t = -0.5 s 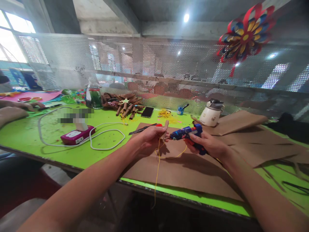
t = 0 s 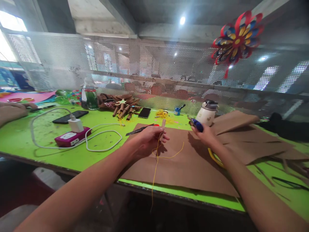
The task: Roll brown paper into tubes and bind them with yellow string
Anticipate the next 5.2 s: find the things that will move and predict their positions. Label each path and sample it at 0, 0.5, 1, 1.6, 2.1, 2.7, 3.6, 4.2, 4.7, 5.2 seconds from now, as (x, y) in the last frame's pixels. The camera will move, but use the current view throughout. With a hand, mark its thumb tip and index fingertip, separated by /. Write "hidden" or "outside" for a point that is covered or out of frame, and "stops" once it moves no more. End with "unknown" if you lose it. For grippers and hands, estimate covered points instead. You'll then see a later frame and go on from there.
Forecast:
blue hot glue gun: (196, 124) (189, 132) (196, 136) stops
rolled brown paper tubes: (163, 128) (163, 128) (165, 124) (164, 125) (164, 126) (164, 126) (165, 126) (163, 126) (162, 131) (163, 136)
yellow string: (157, 159) (159, 158) (161, 162) (162, 160) (163, 161) (163, 162) (163, 163) (163, 163) (153, 161) (151, 162)
left hand: (164, 129)/(166, 133) (166, 130)/(167, 134) (169, 129)/(169, 132) (169, 128)/(167, 130) (168, 129)/(167, 129) (172, 133)/(170, 129) (171, 129)/(169, 130) (167, 127)/(166, 128) (164, 127)/(170, 129) (166, 129)/(172, 131)
right hand: (191, 127)/(194, 127) (182, 131)/(182, 131) (163, 136)/(165, 129) (165, 135)/(165, 132) (166, 136)/(166, 132) (166, 136)/(166, 131) (168, 134)/(166, 131) (165, 138)/(163, 130) (180, 128)/(179, 122) (185, 125)/(183, 118)

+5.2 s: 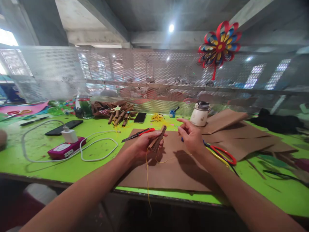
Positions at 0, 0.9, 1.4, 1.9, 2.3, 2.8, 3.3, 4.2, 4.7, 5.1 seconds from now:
rolled brown paper tubes: (157, 140) (159, 140) (161, 139) (160, 142) (156, 142) (159, 135) (164, 128) (160, 132) (161, 134) (162, 134)
yellow string: (147, 168) (148, 168) (149, 162) (147, 167) (146, 165) (147, 161) (153, 163) (152, 164) stops
left hand: (161, 133)/(166, 135) (163, 136)/(166, 139) (165, 137)/(166, 137) (165, 138)/(166, 141) (163, 137)/(166, 139) (160, 135)/(168, 144) (162, 140)/(166, 134) (161, 132)/(165, 132) (162, 134)/(165, 135) (163, 135)/(167, 137)
right hand: (178, 128)/(176, 121) (178, 133)/(174, 123) (177, 126)/(181, 134) (167, 144)/(162, 132) (166, 143)/(160, 137) (167, 145)/(161, 138) (169, 142)/(163, 138) (167, 138)/(162, 136) (164, 143)/(160, 137) (163, 145)/(161, 145)

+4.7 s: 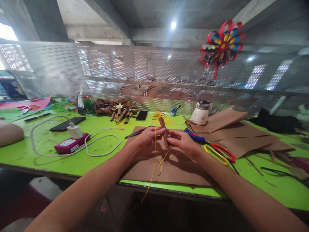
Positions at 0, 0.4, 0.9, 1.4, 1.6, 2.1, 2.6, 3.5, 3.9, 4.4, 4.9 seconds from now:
rolled brown paper tubes: (164, 131) (165, 131) (165, 130) (172, 127) (173, 126) (168, 128) (165, 128) (156, 121) (153, 119) (160, 125) (157, 124)
yellow string: (156, 161) (156, 161) (158, 159) (160, 159) (163, 160) (161, 160) (161, 159) (158, 159) (157, 158) (153, 157) (152, 157)
left hand: (165, 131)/(168, 132) (166, 132)/(169, 134) (168, 133)/(168, 133) (140, 122)/(140, 117) (168, 132)/(168, 136) (171, 133)/(172, 136) (168, 131)/(171, 136) (158, 122)/(163, 120) (154, 119)/(158, 119) (161, 128)/(165, 126) (159, 128)/(163, 127)
right hand: (167, 140)/(163, 134) (166, 142)/(164, 141) (168, 139)/(167, 144) (173, 134)/(174, 141) (174, 132)/(174, 138) (168, 135)/(168, 141) (165, 137)/(163, 140) (162, 149)/(160, 150) (176, 160)/(177, 164) (174, 135)/(178, 143) (178, 128)/(177, 131)

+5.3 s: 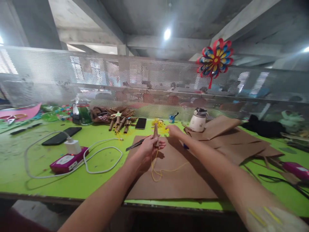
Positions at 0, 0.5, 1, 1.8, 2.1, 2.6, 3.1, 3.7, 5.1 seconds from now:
rolled brown paper tubes: (156, 135) (154, 133) (151, 131) (167, 143) (167, 146) (169, 149) (170, 147) (167, 143) (160, 138)
left hand: (158, 138)/(161, 137) (156, 136)/(159, 137) (154, 133)/(157, 132) (168, 146)/(172, 147) (168, 148)/(173, 151) (170, 149)/(175, 153) (170, 148)/(174, 151) (167, 145)/(170, 143) (162, 141)/(165, 140)
right hand: (169, 132)/(165, 130) (170, 113)/(171, 118) (175, 116)/(177, 122) (172, 130)/(168, 127) (182, 125)/(179, 124) (184, 127)/(181, 128) (173, 139)/(171, 140) (173, 139)/(171, 143) (165, 166)/(169, 174)

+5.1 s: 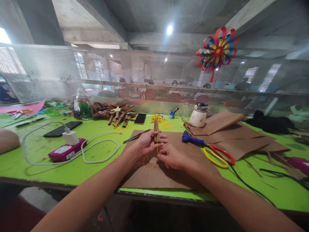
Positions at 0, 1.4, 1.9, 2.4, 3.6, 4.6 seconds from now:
rolled brown paper tubes: (156, 131) (168, 139) (169, 138) (172, 138) (164, 125) (165, 125)
yellow string: (152, 161) (166, 169) (166, 169) (165, 167) (163, 159) (158, 159)
left hand: (158, 134)/(161, 133) (173, 140)/(175, 145) (171, 143)/(174, 144) (172, 144)/(175, 146) (167, 132)/(170, 131) (165, 132)/(169, 131)
right hand: (160, 158)/(164, 165) (172, 129)/(172, 129) (173, 129)/(172, 129) (181, 129)/(174, 126) (171, 138)/(167, 137) (166, 144)/(166, 142)

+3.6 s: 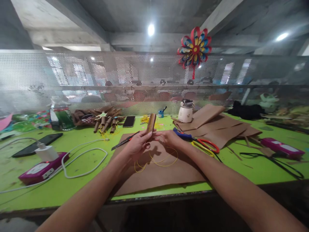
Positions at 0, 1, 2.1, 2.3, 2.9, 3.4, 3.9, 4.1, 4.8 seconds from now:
rolled brown paper tubes: (151, 126) (151, 126) (156, 132) (156, 132) (153, 129) (148, 126) (140, 123) (139, 123) (142, 129)
yellow string: (152, 161) (148, 162) (154, 161) (154, 162) (153, 162) (152, 161) (145, 165) stops
left hand: (154, 134)/(157, 131) (152, 133)/(156, 132) (156, 139)/(160, 139) (157, 140)/(160, 140) (155, 136)/(159, 134) (150, 133)/(154, 130) (143, 128)/(146, 126) (142, 128)/(144, 126) (143, 133)/(147, 131)
right hand: (161, 138)/(157, 138) (156, 144)/(156, 143) (162, 123)/(161, 124) (163, 124)/(161, 125) (162, 132)/(157, 115) (161, 128)/(160, 133) (152, 160)/(159, 167) (151, 162)/(160, 170) (152, 179)/(164, 188)

